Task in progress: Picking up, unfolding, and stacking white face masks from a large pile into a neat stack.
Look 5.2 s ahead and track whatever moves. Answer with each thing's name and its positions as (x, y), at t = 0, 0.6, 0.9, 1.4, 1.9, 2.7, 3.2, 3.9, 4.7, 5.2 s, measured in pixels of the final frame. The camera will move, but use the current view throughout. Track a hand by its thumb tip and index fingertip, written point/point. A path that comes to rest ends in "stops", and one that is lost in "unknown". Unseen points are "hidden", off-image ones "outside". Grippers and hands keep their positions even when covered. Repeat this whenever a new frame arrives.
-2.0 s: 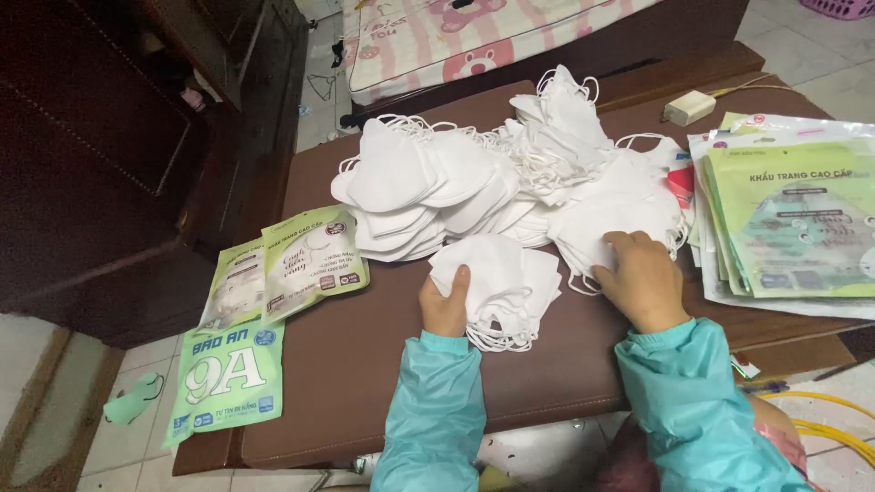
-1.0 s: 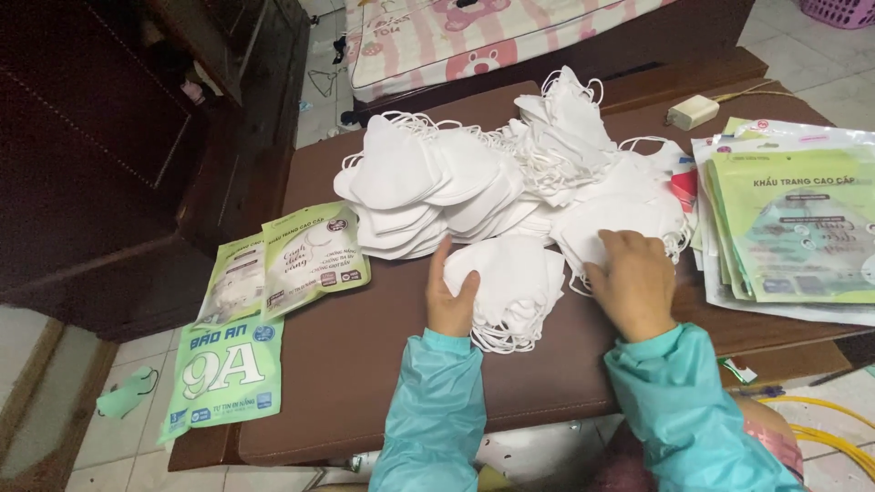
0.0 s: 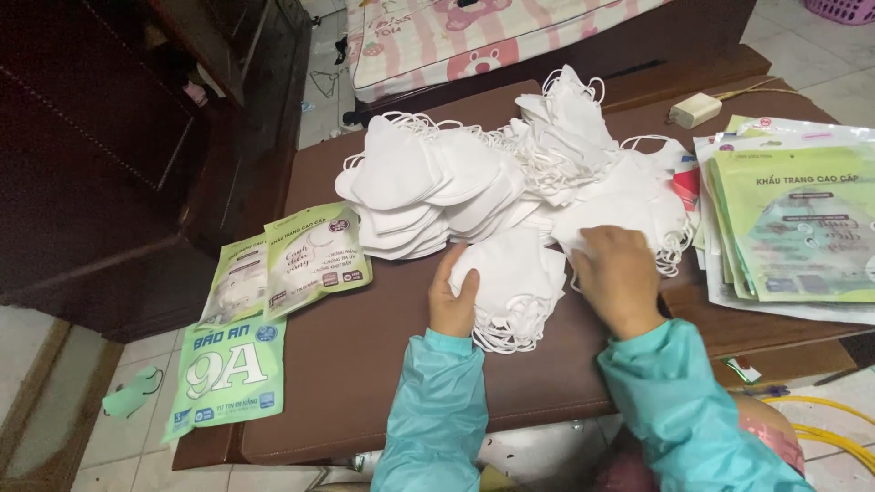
stack of white face masks: (510, 287) (511, 288) (504, 287) (512, 288) (503, 278) (512, 286) (499, 289) (494, 294) (502, 286) (448, 311)
white face mask: (602, 225) (581, 228) (506, 264) (513, 271) hidden hidden hidden hidden hidden hidden
white face mask: hidden hidden hidden (602, 234) (506, 257) (510, 267) hidden hidden hidden hidden
white face mask: hidden hidden hidden hidden (610, 235) (614, 221) (498, 265) hidden hidden hidden
white face mask: hidden hidden hidden hidden hidden hidden hidden hidden (587, 244) (528, 304)
left hand: (474, 269)/(462, 246) (476, 269)/(483, 260) (481, 274)/(478, 261) (478, 275)/(478, 260) (485, 273)/(483, 265) (480, 279)/(482, 268) (460, 271)/(459, 258) (442, 273)/(450, 272) (471, 282)/(472, 289) (407, 304)/(414, 294)
right hand: (579, 254)/(583, 234) (562, 261)/(556, 249) (515, 284)/(515, 274) (598, 257)/(600, 251) (498, 303)/(495, 289) (601, 243)/(600, 230) (552, 263)/(550, 251) (529, 282)/(544, 233) (609, 261)/(620, 227) (558, 285)/(552, 272)

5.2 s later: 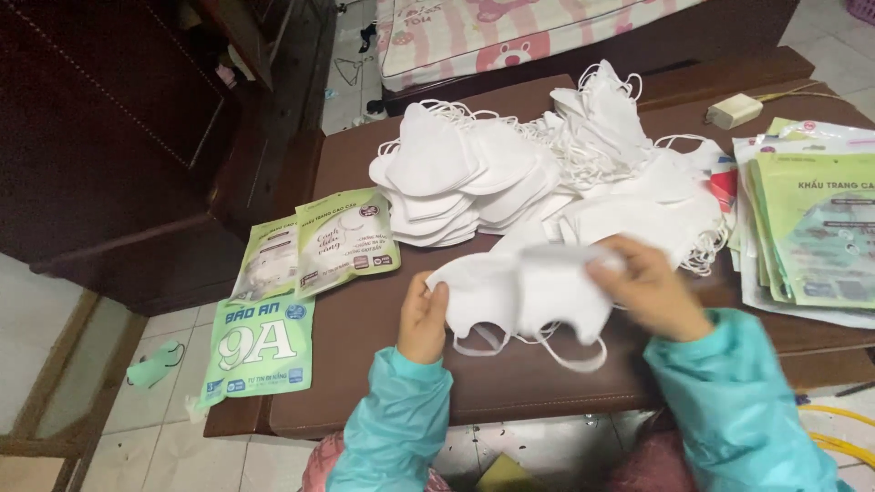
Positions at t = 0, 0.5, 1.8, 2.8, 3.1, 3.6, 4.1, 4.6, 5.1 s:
stack of white face masks: (479, 294) (470, 303) (449, 294) (448, 293) (462, 303) (441, 294) (459, 306) (440, 299) (461, 312)
white face mask: (561, 290) (473, 296) hidden hidden hidden hidden hidden hidden hidden
white face mask: hidden hidden (530, 276) (529, 259) (477, 292) (441, 285) hidden hidden hidden
white face mask: hidden hidden hidden hidden hidden (524, 279) (471, 299) (440, 292) hidden
white face mask: hidden hidden hidden hidden hidden hidden hidden (521, 280) (470, 302)
left hand: (439, 284)/(445, 275) (444, 296)/(461, 287) (428, 299)/(434, 283) (434, 294)/(430, 280) (449, 303)/(444, 289) (420, 297)/(427, 283) (459, 305)/(451, 289) (418, 295)/(420, 282) (466, 310)/(450, 287)
right hand: (592, 272)/(586, 260) (535, 253)/(545, 230) (552, 281)/(552, 268) (566, 256)/(567, 237) (509, 290)/(503, 279) (543, 277)/(543, 264) (492, 308)/(490, 291) (543, 286)/(539, 278) (505, 305)/(500, 297)

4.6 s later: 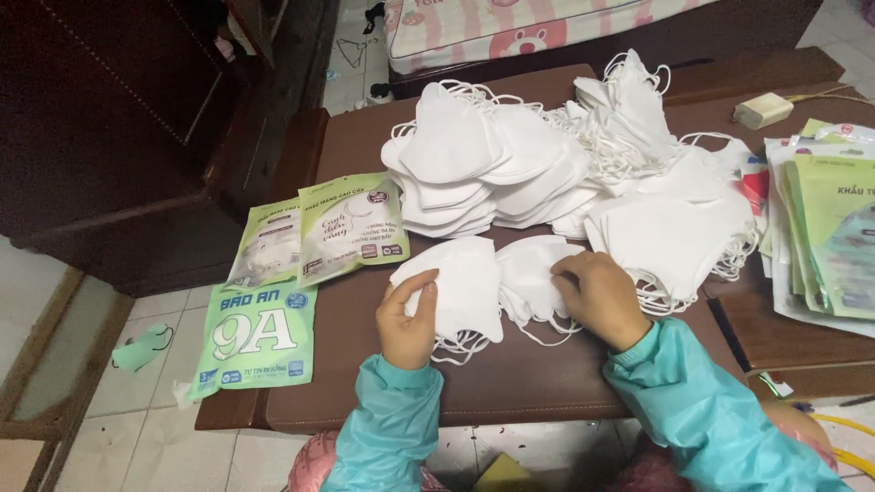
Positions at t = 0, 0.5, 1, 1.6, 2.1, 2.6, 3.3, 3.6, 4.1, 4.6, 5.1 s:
stack of white face masks: (454, 290) (476, 304) (451, 289) (477, 305) (442, 289) (469, 302) (445, 287) (445, 288) (460, 295) (446, 287) (489, 293)
white face mask: (536, 273) (487, 295) (450, 279) hidden hidden hidden hidden hidden hidden hidden hidden
white face mask: hidden hidden (532, 272) (488, 295) (442, 281) hidden hidden hidden hidden hidden hidden
white face mask: hidden hidden hidden hidden (529, 272) (496, 285) (445, 280) hidden hidden hidden hidden
white face mask: hidden hidden hidden hidden hidden hidden (529, 271) (547, 254) (466, 287) (446, 281) hidden
left hand: (431, 285)/(434, 272) (481, 303)/(465, 278) (424, 285)/(422, 271) (476, 299)/(460, 280) (413, 283)/(412, 268) (457, 294)/(448, 276) (409, 279)/(405, 269) (414, 281)/(410, 271) (430, 286)/(425, 276) (409, 279)/(405, 270) (460, 269)/(463, 264)
right hand: (559, 281)/(555, 272) (525, 299)/(520, 290) (554, 282)/(552, 265) (521, 301)/(515, 289) (552, 283)/(547, 270) (538, 284)/(536, 273) (554, 289)/(551, 278) (577, 259)/(578, 246) (543, 283)/(539, 267) (556, 281)/(551, 275) (575, 282)/(562, 273)

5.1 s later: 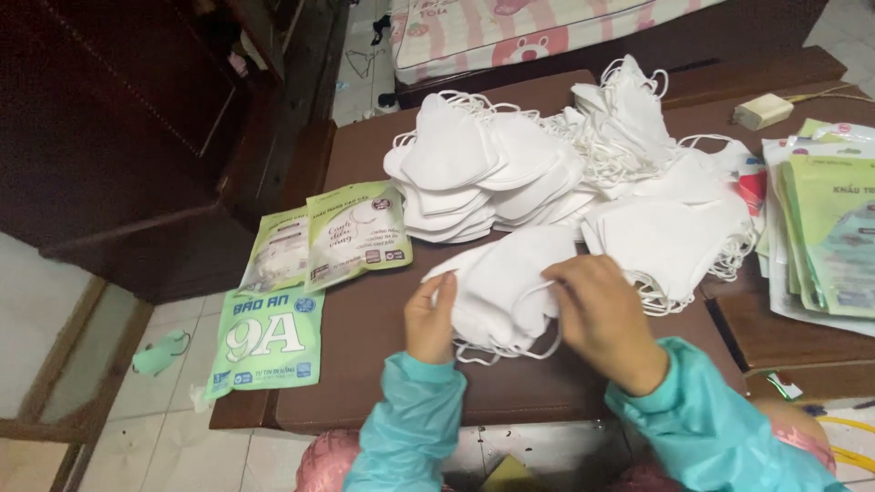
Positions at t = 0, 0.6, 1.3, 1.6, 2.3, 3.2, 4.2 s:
stack of white face masks: (479, 301) (529, 277) (516, 282) (520, 284) (521, 278) stops
white face mask: (654, 235) (643, 242) (604, 254) (543, 266) (531, 268) (533, 263) hidden
white face mask: hidden hidden hidden hidden hidden (625, 242) (532, 264)
left hand: (450, 278)/(453, 273) (502, 271)/(511, 261) (499, 258)/(512, 261) (492, 269)/(496, 269) (500, 268)/(495, 255) (491, 271)/(484, 257) (494, 269)/(492, 260)
right hand: (557, 287)/(544, 278) (659, 258)/(690, 220) (655, 222)/(664, 210) (582, 239)/(587, 218) (564, 253)/(561, 231) (660, 219)/(654, 203) (554, 260)/(556, 248)

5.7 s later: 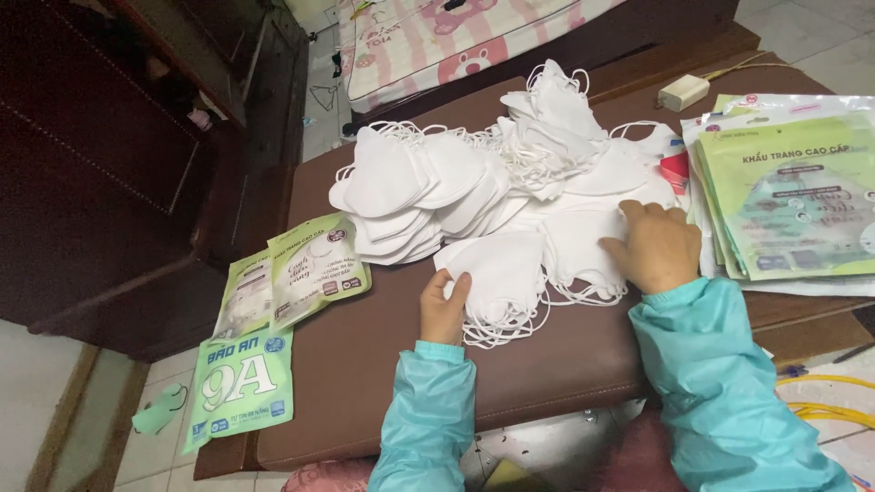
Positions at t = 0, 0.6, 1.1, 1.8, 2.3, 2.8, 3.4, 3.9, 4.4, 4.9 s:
white face mask: (585, 246) (582, 249) (580, 250) (500, 280) (497, 274) (495, 273) hidden hidden hidden hidden
white face mask: hidden hidden hidden hidden (580, 252) (578, 250) (524, 259) (500, 276) (496, 273) hidden
white face mask: hidden hidden hidden hidden hidden hidden hidden (584, 250) (587, 219) (515, 277)
left hand: (465, 275)/(464, 272) (468, 274)/(465, 272) (469, 278)/(466, 270) (481, 280)/(474, 273) (476, 281)/(469, 263) (475, 280)/(473, 269) (446, 269)/(475, 268) (472, 279)/(469, 276) stops
right hand: (607, 243)/(625, 210) (619, 247)/(628, 225) (621, 242)/(619, 227) (534, 266)/(531, 249) (603, 253)/(618, 224) (606, 245)/(612, 222) (561, 238)/(559, 232) (612, 247)/(625, 217) (632, 194)/(642, 183) (536, 258)/(538, 242)

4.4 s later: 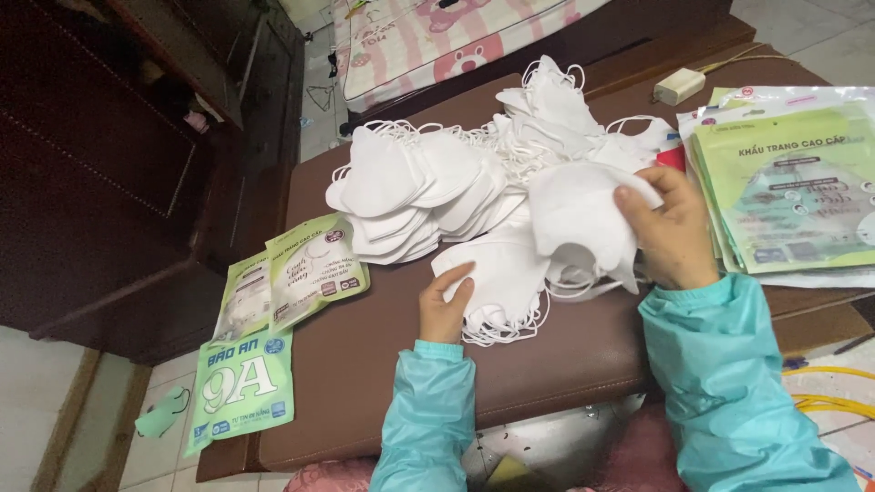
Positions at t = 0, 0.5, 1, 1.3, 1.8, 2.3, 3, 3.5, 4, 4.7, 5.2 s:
stack of white face masks: (492, 280) (497, 286) (481, 281) (481, 278) (488, 282) (490, 282) (484, 282) (485, 291) (469, 280) (475, 289) (491, 298)
white face mask: (581, 216) (511, 275) (481, 272) (481, 267) hidden hidden hidden hidden hidden hidden hidden
white face mask: hidden hidden (544, 284) (574, 247) (490, 269) (487, 271) hidden hidden hidden hidden hidden
white face mask: hidden hidden hidden hidden hidden (570, 232) (482, 272) hidden hidden hidden hidden
white face mask: hidden hidden hidden hidden hidden hidden hidden hidden (567, 243) (534, 253) (512, 279)
left hand: (473, 280)/(469, 264) (471, 277)/(469, 276) (445, 277)/(444, 277) (445, 271)/(450, 276) (466, 272)/(464, 269) (460, 272)/(460, 276) (443, 274)/(436, 260) (428, 275)/(435, 260) (441, 276)/(414, 261) (454, 274)/(459, 268) (461, 276)/(465, 275)
right hand: (625, 191)/(635, 179) (531, 255)/(533, 239) (527, 280)/(529, 229) (603, 220)/(603, 208) (526, 257)/(528, 236) (603, 209)/(610, 196) (563, 225)/(565, 211) (508, 279)/(521, 228) (594, 223)/(614, 184) (558, 220)/(555, 201) (548, 252)/(543, 229)

